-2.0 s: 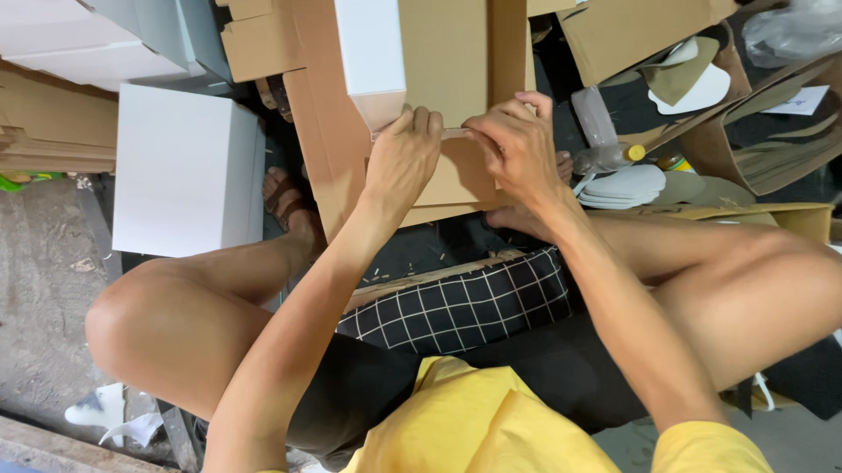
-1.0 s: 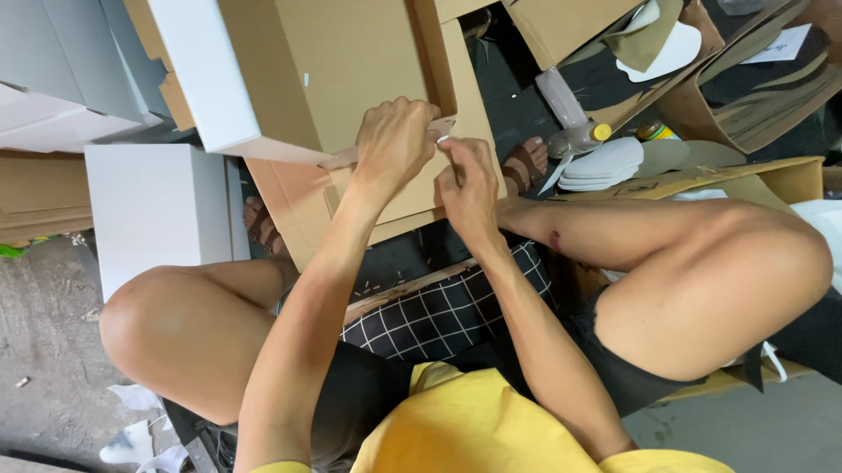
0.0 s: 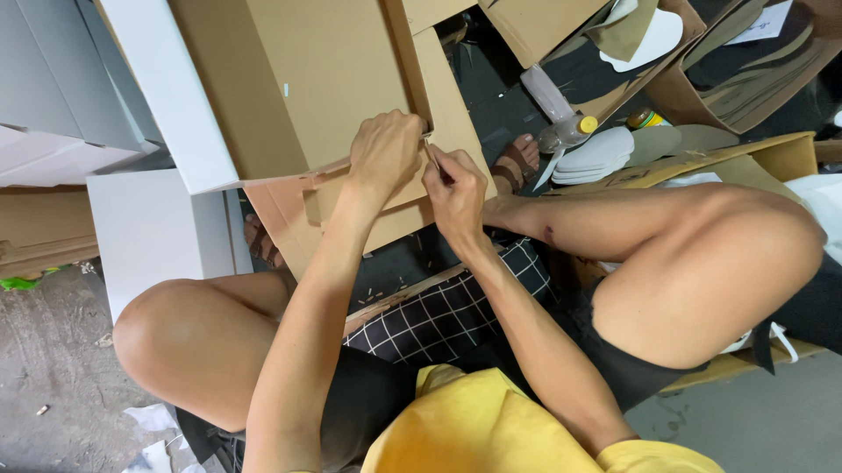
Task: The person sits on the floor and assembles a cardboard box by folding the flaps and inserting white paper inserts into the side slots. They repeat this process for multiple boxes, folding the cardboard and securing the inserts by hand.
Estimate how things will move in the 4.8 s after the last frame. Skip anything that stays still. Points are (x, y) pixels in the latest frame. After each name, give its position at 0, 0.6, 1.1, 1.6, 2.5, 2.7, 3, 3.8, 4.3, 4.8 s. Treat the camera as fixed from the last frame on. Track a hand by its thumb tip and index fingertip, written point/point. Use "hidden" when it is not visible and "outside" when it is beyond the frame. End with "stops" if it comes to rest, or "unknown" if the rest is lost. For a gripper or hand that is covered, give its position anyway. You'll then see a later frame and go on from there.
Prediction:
white cardboard shoebox with brown interior: (296, 74) (292, 91) (311, 109) (314, 110) (312, 108) (316, 106) (292, 111) (307, 108) (316, 118) (315, 118)
left hand: (408, 144)/(408, 148) (413, 144)/(425, 135) (412, 153)/(428, 151) (407, 148)/(416, 140) (414, 155)/(432, 142) (425, 151)/(431, 116) (374, 187)/(376, 174) (309, 215)/(288, 195) (315, 224)/(303, 203) (309, 220)/(290, 205)
right hand: (432, 163)/(428, 147) (433, 159)/(434, 128) (438, 153)/(432, 136) (437, 153)/(428, 142) (432, 144)/(428, 137) (432, 147)/(444, 117) (426, 164)/(435, 131) (295, 187)/(320, 191) (304, 179)/(325, 186) (308, 176)/(332, 186)

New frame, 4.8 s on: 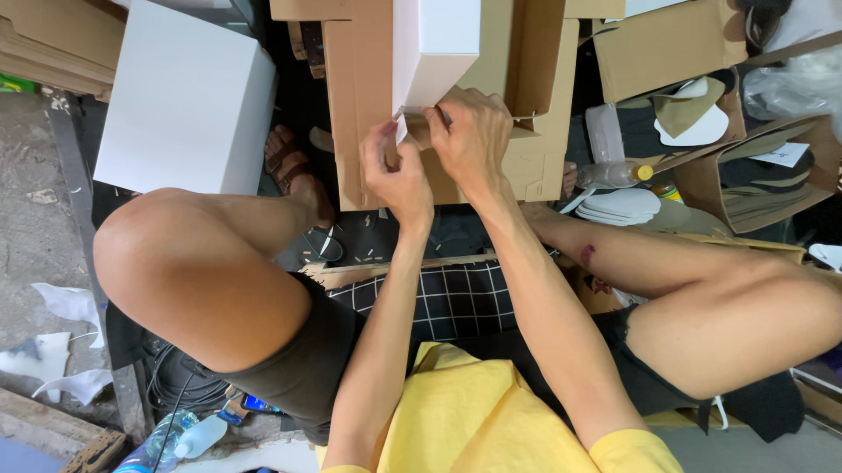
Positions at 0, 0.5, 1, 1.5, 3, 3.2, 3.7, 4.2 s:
white cardboard shoebox with brown interior: (474, 50) (475, 55) (476, 52) (470, 46) (483, 33) (485, 31) (469, 26) (521, 52)
left hand: (403, 149)/(395, 125) (397, 132)/(400, 124) (398, 143)/(394, 121) (391, 131)/(395, 110) (436, 80)/(395, 79) (499, 112)/(496, 89) (497, 124)/(510, 133) (473, 161)/(468, 166)
right hand: (427, 105)/(443, 125) (427, 104)/(436, 118) (419, 106)/(429, 119) (422, 100)/(428, 110) (531, 132)/(522, 117) (543, 129)/(543, 120) (546, 128)/(548, 127) (489, 170)/(492, 169)

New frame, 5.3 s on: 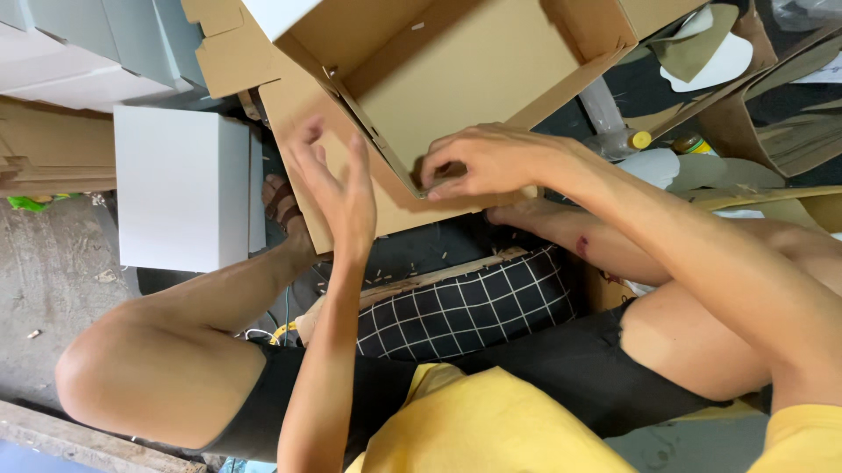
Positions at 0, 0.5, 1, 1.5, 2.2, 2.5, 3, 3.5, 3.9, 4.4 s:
white cardboard shoebox with brown interior: (441, 72) (437, 46) (440, 55) (439, 40) (416, 87) (416, 117) (406, 105) (409, 110) (423, 118) (416, 108)
left hand: (361, 143)/(331, 124) (344, 95)/(337, 80) (343, 102)/(344, 118) (339, 105)/(337, 112) (328, 201)/(222, 165) (326, 176)/(271, 150) (275, 82)/(257, 57) (255, 36)/(255, 27) (253, 42)/(280, 45) (271, 43)/(238, 52)
right hand: (424, 192)/(426, 185) (351, 64)/(343, 62) (350, 55)/(348, 60) (341, 52)/(356, 71) (540, 189)/(548, 141) (530, 123)/(540, 98) (501, 60)/(527, 6) (490, 4)/outside (534, 19)/outside outside

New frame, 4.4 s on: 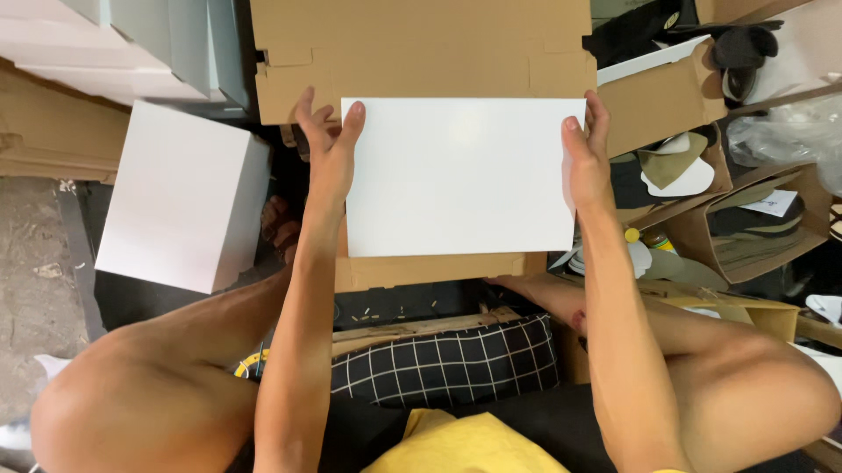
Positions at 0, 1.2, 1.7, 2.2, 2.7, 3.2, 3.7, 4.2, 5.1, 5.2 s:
white cardboard shoebox with brown interior: (460, 176) outside (125, 195) stops
flat brown die-cut cardboard box blank: (428, 63) (428, 63) (428, 63) (428, 63) (439, 140) (439, 130) (437, 130) (440, 129) (444, 124) (443, 120)
left hand: (359, 102)/(311, 95) outside (80, 271)/(69, 281) (365, 325)/(360, 290) (403, 255)/(406, 233) (434, 201)/(415, 160) (429, 217)/(426, 214) (417, 245)/(422, 233) (402, 240)/(398, 235) (401, 227)/(395, 215)
right hand: (564, 110)/(586, 84) (455, 272)/(443, 231) (526, 283)/(533, 261) (449, 285)/(436, 248) (458, 251)/(453, 245) (450, 195)/(463, 169) (471, 211)/(475, 211) (478, 244)/(467, 232) (488, 230)/(490, 232) (491, 221)/(492, 217)

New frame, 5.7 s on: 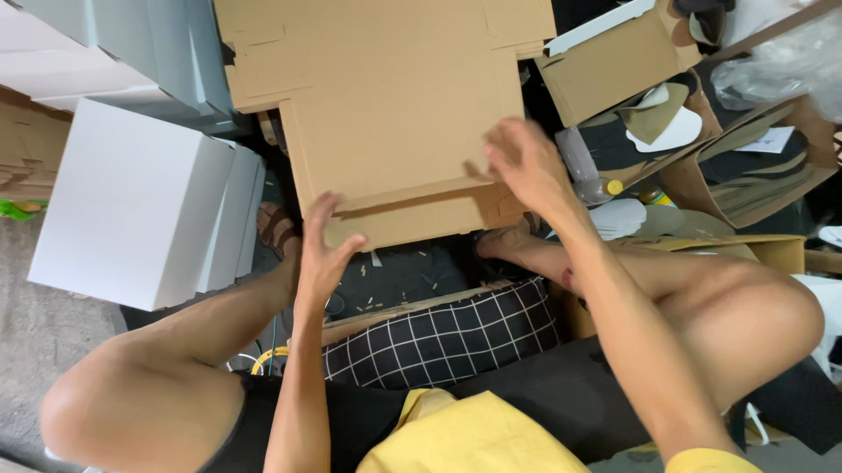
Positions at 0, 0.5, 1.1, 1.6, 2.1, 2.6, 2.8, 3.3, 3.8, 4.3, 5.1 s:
flat brown die-cut cardboard box blank: (397, 85) (384, 97) (388, 109) (395, 111) (397, 115) (400, 131) (400, 132) (387, 134) (384, 121) (390, 131) (392, 130)
left hand: (366, 231)/(343, 200) (355, 232)/(301, 195) (341, 225)/(292, 201) (327, 199)/(324, 197) (325, 202)/(319, 190) (349, 272)/(356, 263) (335, 272)/(346, 261) (309, 245)/(311, 250) (354, 224)/(352, 226) (344, 256)/(342, 248) (335, 247)/(336, 242)
right hand: (478, 156)/(489, 143) (495, 168)/(516, 169) (492, 175)/(508, 156) (497, 185)/(502, 143) (508, 173)/(512, 149) (553, 217)/(525, 178) (527, 230)/(502, 216) (522, 193)/(526, 197) (468, 193)/(472, 192) (513, 228)/(511, 223) (497, 233)/(504, 230)

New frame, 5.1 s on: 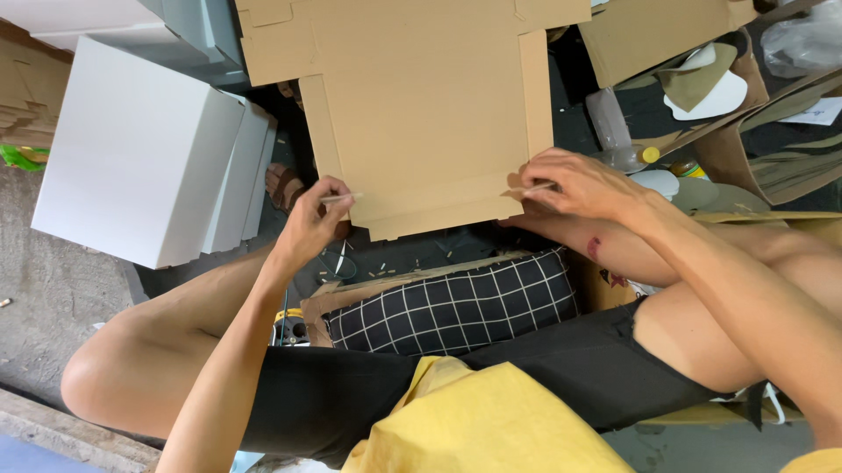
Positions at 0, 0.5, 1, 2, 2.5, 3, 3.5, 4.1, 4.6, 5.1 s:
flat brown die-cut cardboard box blank: (421, 76) (420, 77) (422, 80) (426, 83) (419, 77) (403, 75) (400, 74) (406, 73) (401, 75) (402, 68)
left hand: (352, 206)/(354, 201) (357, 227)/(360, 214) (350, 185)/(357, 190) (368, 201)/(367, 190) (347, 182)/(347, 181) (352, 175)/(354, 170) (360, 178)/(366, 174) (364, 184)/(367, 185) (368, 210)/(365, 179) (354, 175)/(346, 160)
right hand: (525, 197)/(532, 194) (518, 200)/(529, 191) (513, 191)/(515, 183) (473, 224)/(455, 194) (580, 200)/(557, 167) (512, 153)/(507, 151) (494, 156)/(488, 158) (497, 160)/(479, 163) (488, 195)/(477, 167) (482, 145)/(486, 132)

